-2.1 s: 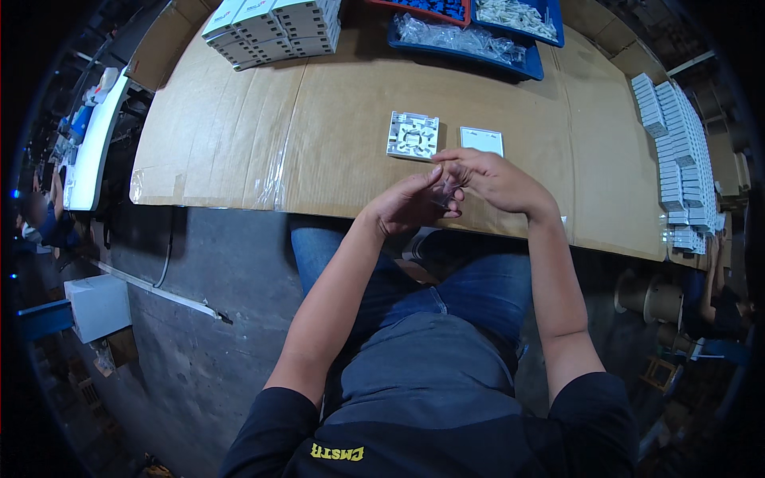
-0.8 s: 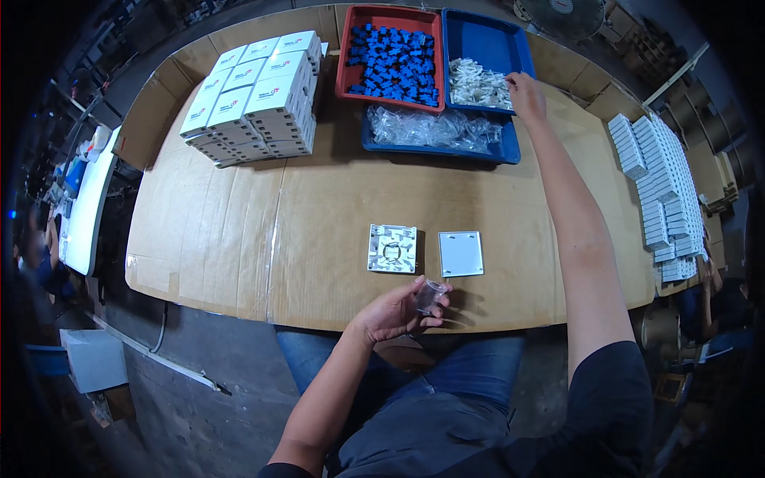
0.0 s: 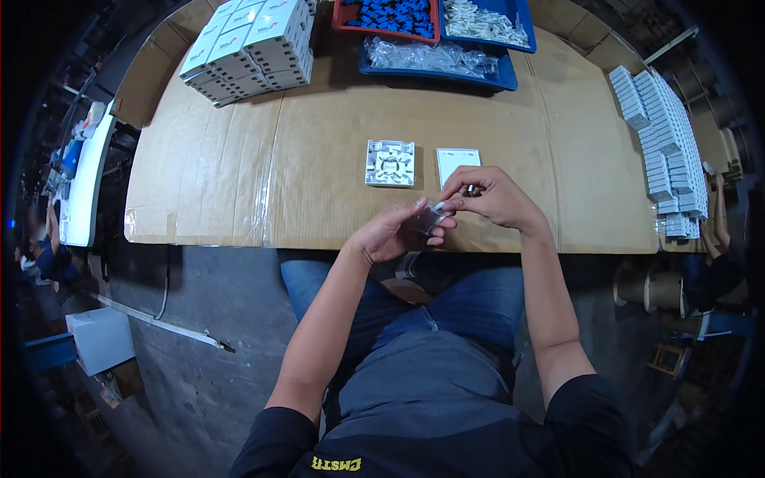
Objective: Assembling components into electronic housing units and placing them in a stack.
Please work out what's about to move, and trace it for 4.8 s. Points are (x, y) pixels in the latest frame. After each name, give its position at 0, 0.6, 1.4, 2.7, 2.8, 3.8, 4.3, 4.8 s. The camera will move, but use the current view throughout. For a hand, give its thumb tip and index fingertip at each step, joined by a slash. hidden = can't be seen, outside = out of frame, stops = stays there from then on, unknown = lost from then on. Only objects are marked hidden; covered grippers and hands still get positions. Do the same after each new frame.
small clear plastic bag: (428, 220) (419, 228) (419, 222) (427, 218) (428, 218) (424, 205) (426, 218) (429, 214)
right hand: (450, 206)/(447, 199) (435, 220)/(425, 215) (420, 208)/(418, 211) (477, 36)/(482, 30) (472, 34)/(477, 32) (462, 158)/(458, 152) (446, 207)/(439, 204) (434, 201)/(426, 202)

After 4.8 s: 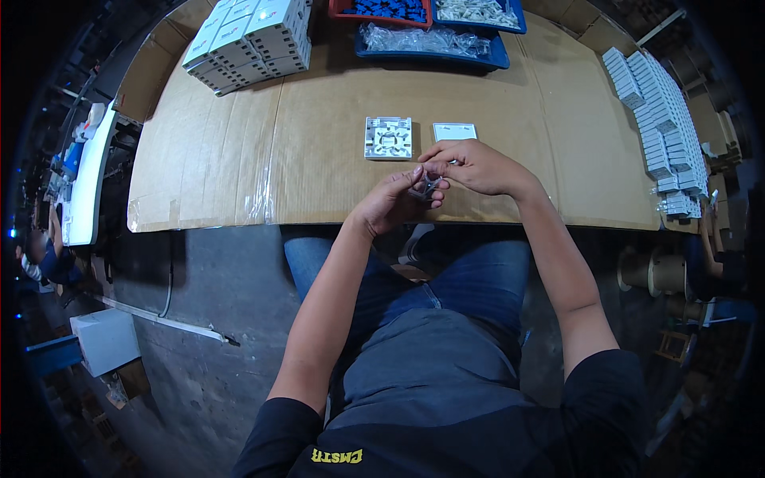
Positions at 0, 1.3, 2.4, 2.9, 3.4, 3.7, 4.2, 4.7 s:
small white plastic piece: hidden hidden hidden hidden (515, 28) (442, 152) hidden hidden
right hand: (429, 171)/(423, 174) (416, 167)/(413, 171) (513, 26)/(509, 21) (511, 17)/(512, 18) (527, 38)/(519, 33) (459, 148)/(456, 147) (428, 175)/(421, 172) (422, 179)/(421, 189)

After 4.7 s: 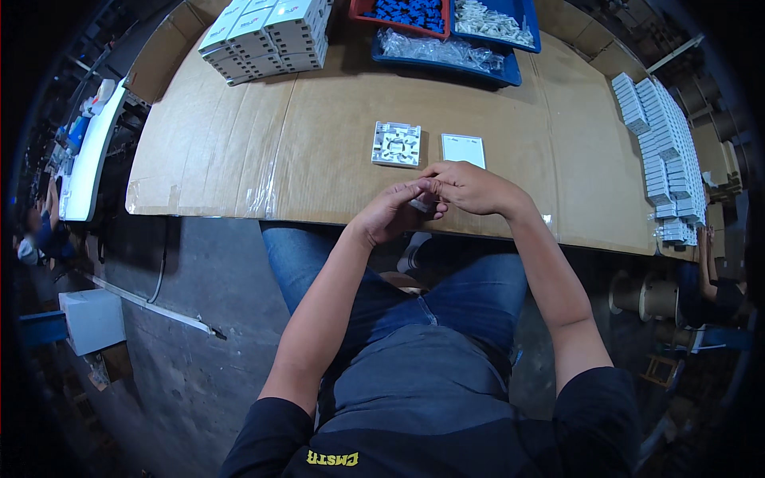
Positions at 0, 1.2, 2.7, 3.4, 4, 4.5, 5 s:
small clear plastic bag: (422, 202) (429, 193) (424, 191) (426, 195) (435, 199) (432, 207) (435, 212)
left hand: (423, 180)/(439, 191) (422, 174)/(450, 189) (415, 171)/(443, 181) (421, 174)/(443, 183) (428, 200)/(427, 195) stops
right hand: (428, 188)/(425, 198) (508, 29)/(506, 24) (459, 174)/(457, 166) (438, 195)/(437, 193) (443, 198)/(453, 173) (447, 198)/(444, 191) (451, 198)/(447, 194)

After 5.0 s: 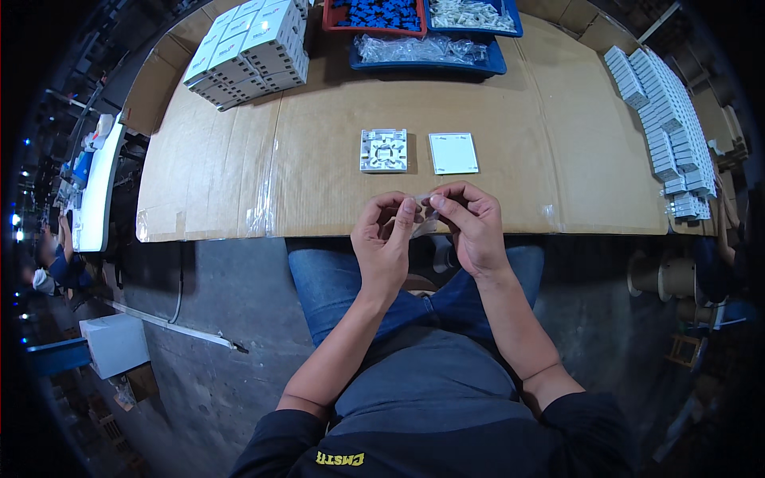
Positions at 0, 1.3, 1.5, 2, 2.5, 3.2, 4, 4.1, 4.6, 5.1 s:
small clear plastic bag: (423, 215) (418, 211) (428, 214) (419, 207) (413, 211) (405, 202) (404, 193) (396, 177) (385, 154) (388, 160)
left hand: (411, 205)/(411, 200) (400, 198)/(428, 215) (409, 206)/(423, 201) (406, 205)/(410, 196) (395, 206)/(398, 201) (401, 216)/(397, 191) (391, 202)/(392, 190) (384, 187)/(386, 176) (370, 158)/(371, 147) (373, 186)/(376, 161)
right hand: (438, 200)/(435, 195) (438, 214)/(434, 207) (446, 216)/(441, 206) (434, 216)/(434, 202) (433, 215)/(429, 199) (425, 216)/(423, 198) (424, 190)/(420, 184) (417, 180)/(414, 174) (403, 150)/(402, 146) (407, 165)/(407, 163)

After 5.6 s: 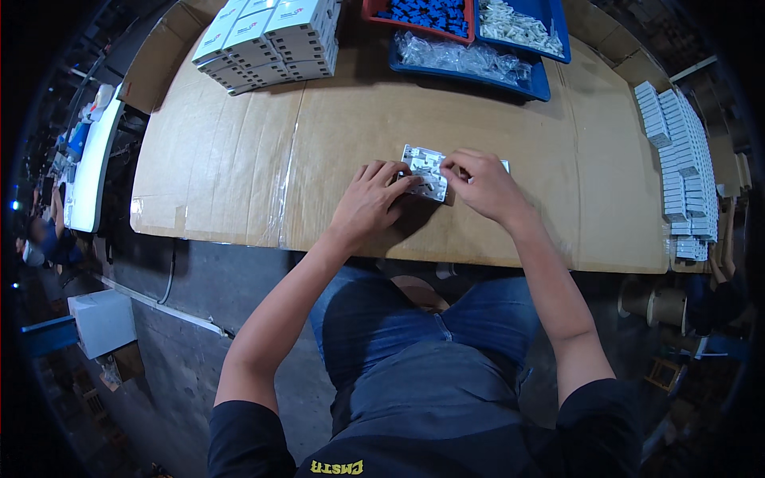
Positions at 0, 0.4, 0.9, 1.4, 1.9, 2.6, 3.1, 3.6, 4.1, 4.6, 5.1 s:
white square housing lid: (502, 170) (502, 170) (502, 170) (502, 170) (502, 170) (502, 170) (502, 170) (502, 170) (502, 170) (502, 170) (492, 181)
small blue connector: hidden hidden hidden outside outside (520, 128) (441, 151) (411, 151) stops
left hand: (398, 205)/(415, 180) (421, 208)/(402, 144) (423, 211)/(400, 148) (426, 213)/(403, 149) (423, 210)/(399, 146) (420, 201)/(397, 143) (423, 198)/(397, 143) (424, 197)/(400, 146) (424, 198)/(401, 146) (421, 198)/(398, 146) (433, 203)/(393, 145)
right hand: (446, 175)/(447, 171) (480, 135)/(477, 127) outside outside (529, 4)/outside (546, 136)/(523, 105) (437, 158)/(438, 140) (415, 161)/(418, 146) (415, 165)/(417, 149) (440, 188)/(439, 152) (504, 201)/(503, 182)

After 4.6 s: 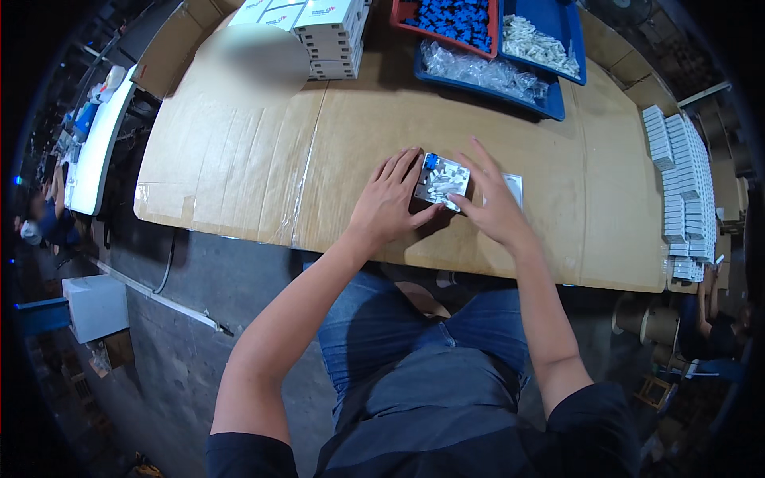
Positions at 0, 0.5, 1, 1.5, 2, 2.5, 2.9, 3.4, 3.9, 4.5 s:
white square housing base: (441, 182) (441, 182) (434, 177) (428, 237) (458, 256) stops
white square housing lid: (508, 192) (508, 194) (521, 191) (508, 201) (513, 248) (476, 252) (466, 260) stops
small clear plastic bag: (441, 184) (441, 184) (433, 180) (427, 234) (457, 253) (462, 256) (458, 256) (457, 255) (458, 258) (463, 253)
small blue connector: (430, 161) (430, 161) (431, 160) (452, 251) (480, 275) (484, 276) (480, 273) (480, 272) (479, 273) (485, 268)
left hand: (438, 205)/(420, 152) (450, 211)/(416, 151) (443, 197)/(400, 154) (397, 217)/(429, 203) (425, 230)/(476, 228) (430, 231)/(477, 228) (424, 233)/(469, 229) (429, 233)/(467, 232) stops
right hand: (457, 197)/(459, 162) (517, 215)/(517, 196) (534, 189)/(541, 180) (506, 217)/(510, 178) (534, 230)/(495, 202) (488, 248)/(458, 226) (476, 257)/(450, 236) (470, 253)/(449, 237) (467, 258)/(448, 238) (472, 246)/(447, 236)

